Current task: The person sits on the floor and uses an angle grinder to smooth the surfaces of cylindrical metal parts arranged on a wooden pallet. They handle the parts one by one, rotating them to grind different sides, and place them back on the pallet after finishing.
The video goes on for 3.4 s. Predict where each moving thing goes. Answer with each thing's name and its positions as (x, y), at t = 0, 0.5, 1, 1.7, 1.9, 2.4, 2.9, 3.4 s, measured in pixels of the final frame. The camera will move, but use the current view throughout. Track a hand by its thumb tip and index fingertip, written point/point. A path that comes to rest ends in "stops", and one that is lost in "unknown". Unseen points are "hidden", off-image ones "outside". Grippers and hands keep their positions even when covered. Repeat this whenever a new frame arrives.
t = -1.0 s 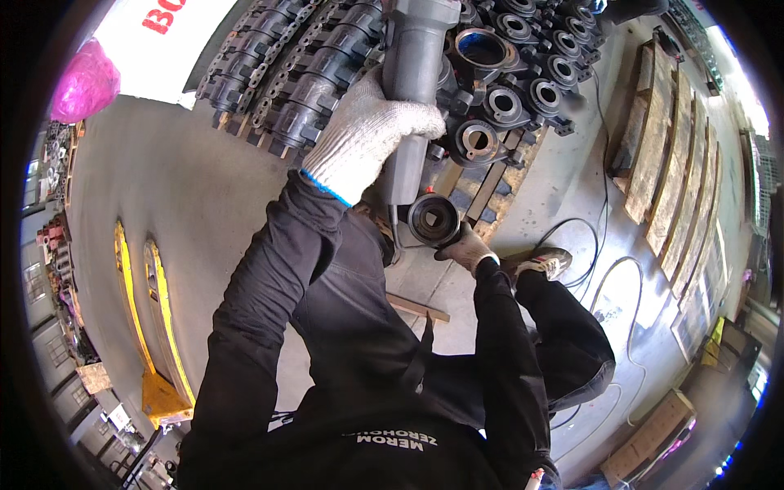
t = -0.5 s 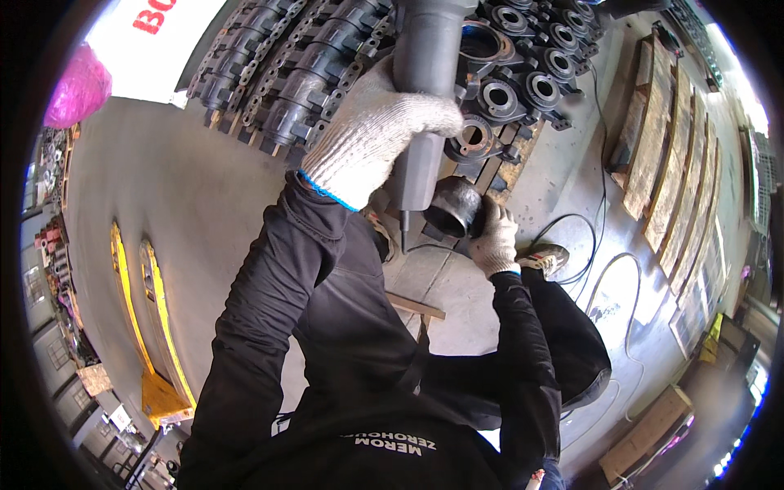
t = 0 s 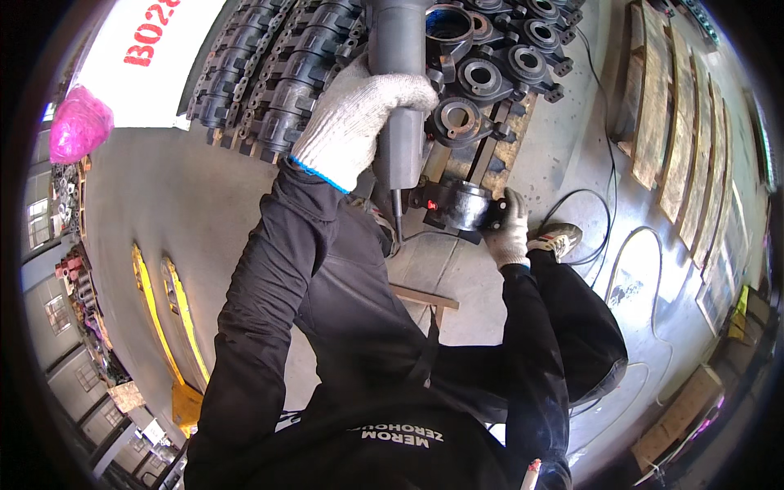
grey corded angle grinder: (398, 73) (432, 70) (435, 59) (431, 48) (448, 53) (536, 173) (541, 190) (531, 195)
left hand: (423, 91)/(420, 81) (463, 98)/(452, 82) (463, 99)/(452, 76) (462, 93)/(457, 72) (475, 97)/(465, 81) (551, 229)/(541, 208) (539, 196)/(535, 179) (493, 253)/(499, 233)
right hand: (483, 222)/(508, 189) (511, 238)/(535, 216) (507, 238)/(525, 209) (549, 231)/(574, 205) (597, 247)/(635, 222) (502, 242)/(536, 212) (529, 206)/(527, 200) (496, 255)/(506, 250)

